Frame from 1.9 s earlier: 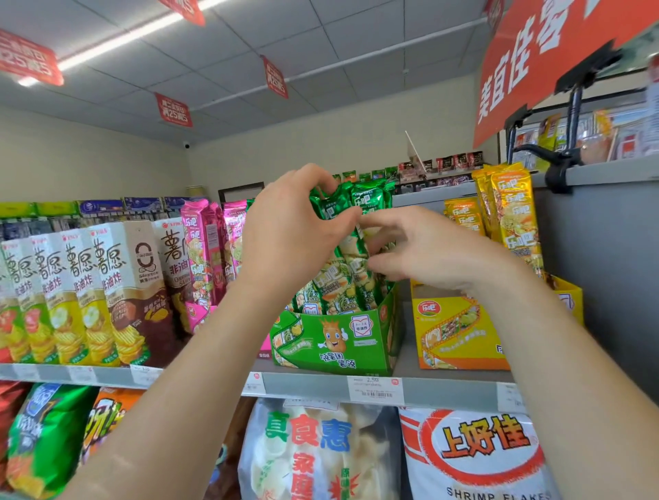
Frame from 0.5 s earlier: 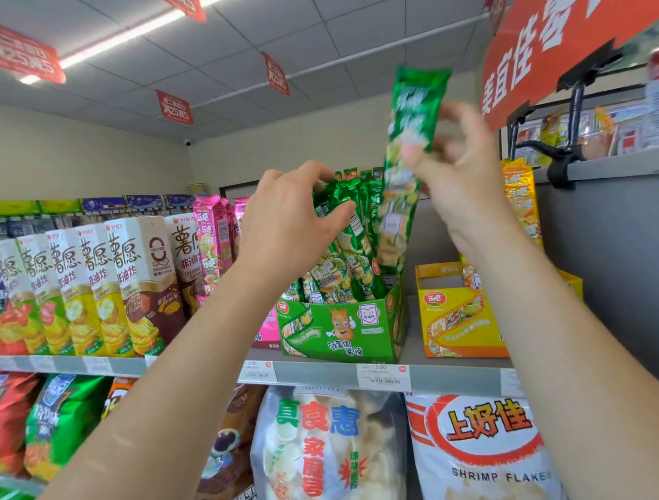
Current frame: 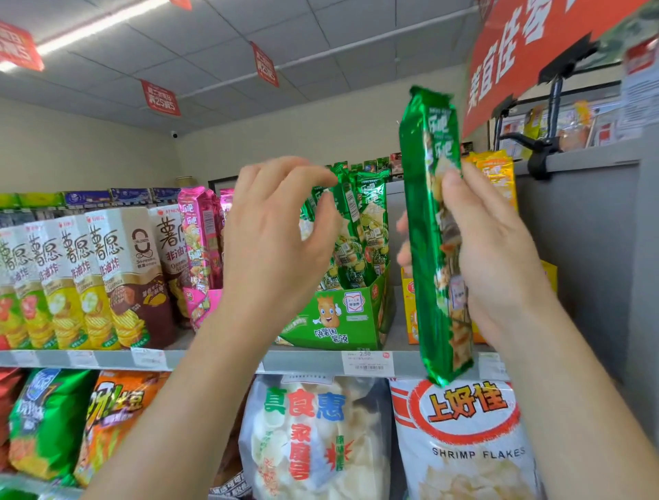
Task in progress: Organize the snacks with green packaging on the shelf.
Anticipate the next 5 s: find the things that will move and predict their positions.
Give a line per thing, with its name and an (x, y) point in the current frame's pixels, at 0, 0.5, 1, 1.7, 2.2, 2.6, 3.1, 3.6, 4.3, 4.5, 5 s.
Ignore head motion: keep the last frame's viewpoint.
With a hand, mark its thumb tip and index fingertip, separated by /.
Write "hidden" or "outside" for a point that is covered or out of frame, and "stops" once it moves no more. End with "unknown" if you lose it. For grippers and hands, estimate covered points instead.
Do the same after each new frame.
long green snack packet: (437, 237) (419, 413) (346, 496) outside outside outside (134, 460) (155, 476) (123, 460) (121, 451) (155, 468)
left hand: (323, 193)/(328, 181) (436, 401)/(420, 351) (274, 365)/(301, 376) (103, 403)/(118, 399) (75, 417)/(91, 409) (74, 395)/(120, 363) outside outside/(208, 455) outside/(184, 463) (143, 476)/(186, 444) outside/(182, 433)
right hand: (440, 171)/(414, 172) (448, 365)/(393, 323) outside outside outside outside outside outside outside outside outside

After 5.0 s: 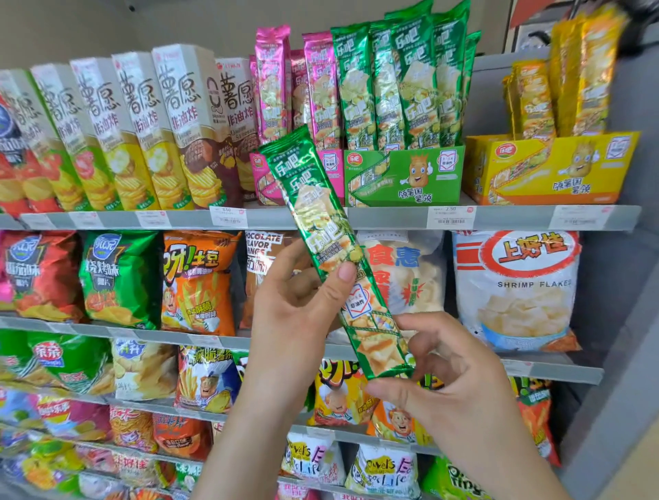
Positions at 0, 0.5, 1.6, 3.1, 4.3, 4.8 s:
long green snack packet: (335, 256) (456, 212) (452, 79) hidden hidden hidden
long green snack packet: hidden hidden hidden (591, 11) (520, 223) (495, 195)
left hand: (356, 268)/(343, 238) (492, 230)/(456, 203) (484, 24)/outside (492, 11)/(463, 0) (451, 113)/(443, 121) unknown
right hand: (361, 407)/(382, 330) (487, 298)/(470, 217) (447, 109)/(464, 74) outside (549, 226)/(498, 204) (586, 261)/(503, 215)

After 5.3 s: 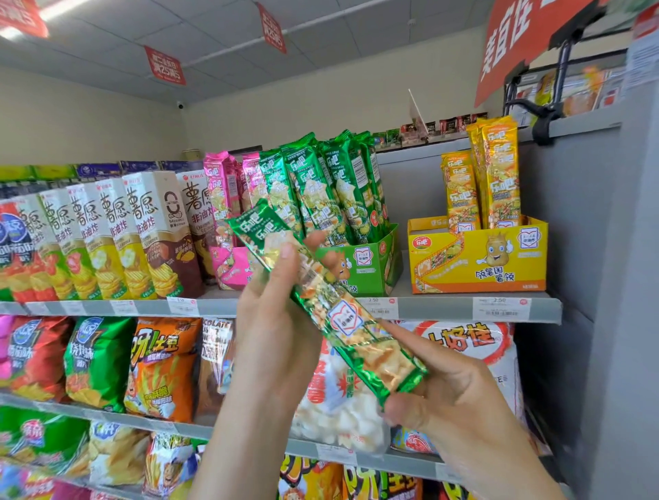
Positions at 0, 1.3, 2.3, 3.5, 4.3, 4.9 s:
long green snack packet: (327, 301) (308, 288) (304, 277) (290, 306) (298, 295) (393, 244)
left hand: (299, 247)/(319, 233) (383, 323)/(374, 303) (384, 332)/(377, 324) (319, 337)/(323, 323) (347, 402)/(333, 343) (375, 382)/(340, 340)
right hand: (399, 438)/(377, 325) (365, 390)/(380, 322) (406, 360)/(399, 370) (339, 400)/(366, 354) (336, 382)/(351, 335) (383, 263)/(418, 204)

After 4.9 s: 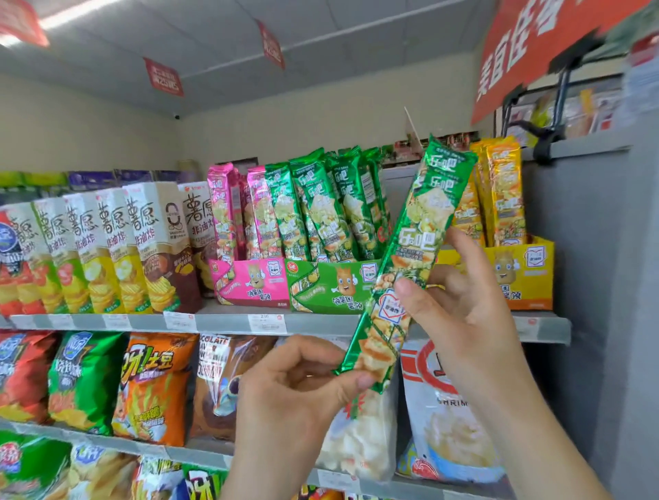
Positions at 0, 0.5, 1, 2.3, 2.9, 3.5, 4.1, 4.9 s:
long green snack packet: (409, 263) (444, 165) (414, 116) (379, 219) (378, 220) (388, 217) (386, 209) (386, 209)
left hand: (391, 407)/(353, 361) (383, 252)/(368, 233) (382, 160)/(370, 137) (325, 191)/(333, 137) (374, 169)/(368, 141) (380, 222)/(367, 230) (330, 168)/(320, 130) (228, 121)/(211, 86)
right hand: (399, 282)/(436, 223) (432, 169)/(488, 94) (405, 134)/(452, 50) (366, 163)/(368, 141) (371, 172)/(367, 160) (384, 149)/(383, 123) (372, 182)/(380, 128) (344, 258)/(330, 219)

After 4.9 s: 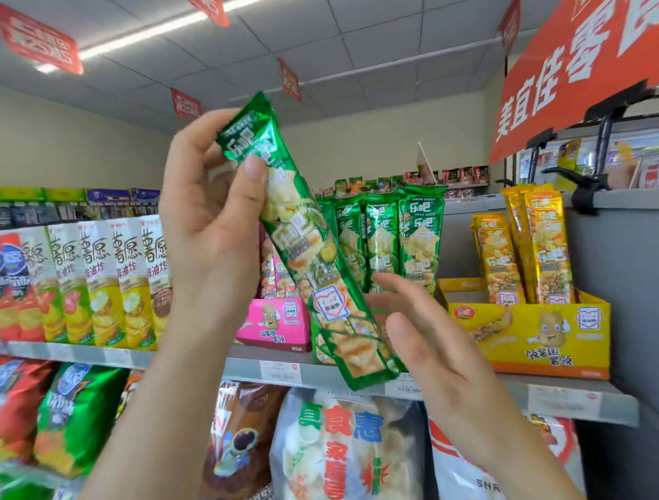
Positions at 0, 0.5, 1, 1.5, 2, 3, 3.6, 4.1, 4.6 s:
long green snack packet: (307, 245) (304, 441) (258, 466) (267, 470) (282, 482) (241, 449) (241, 430) (248, 418) (278, 445)
left hand: (262, 164)/(247, 127) (213, 340)/(219, 337) (169, 374)/(182, 373) (162, 392)/(169, 396) (174, 390)/(185, 397) (213, 392)/(230, 387) (267, 445)/(280, 430) (263, 432)/(294, 405) (264, 419)/(317, 472)

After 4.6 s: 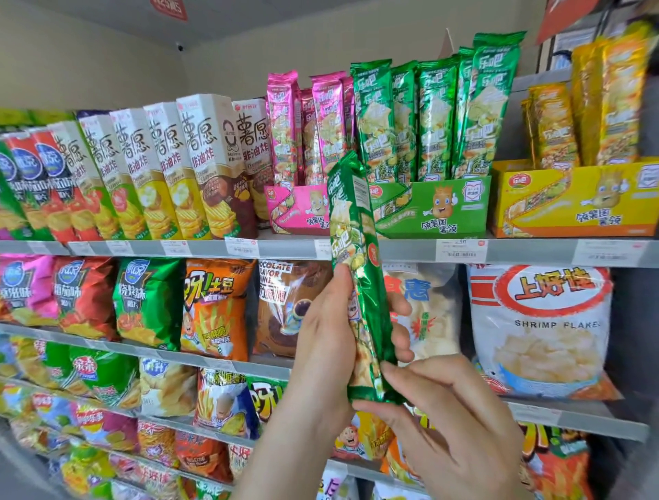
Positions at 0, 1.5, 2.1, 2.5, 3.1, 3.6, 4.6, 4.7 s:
long green snack packet: (362, 280) outside (423, 123) (424, 141) (409, 134) (420, 131) (449, 73) (449, 73)
long green snack packet: hidden hidden hidden (449, 124) outside (566, 5) (473, 216) (478, 222)
left hand: (345, 264)/(401, 296) (403, 22)/outside (434, 119)/(420, 49) (431, 127)/(414, 71) (422, 88)/(404, 52) (420, 87)/(425, 20) (470, 178)/(472, 178) (465, 147)/(489, 160)

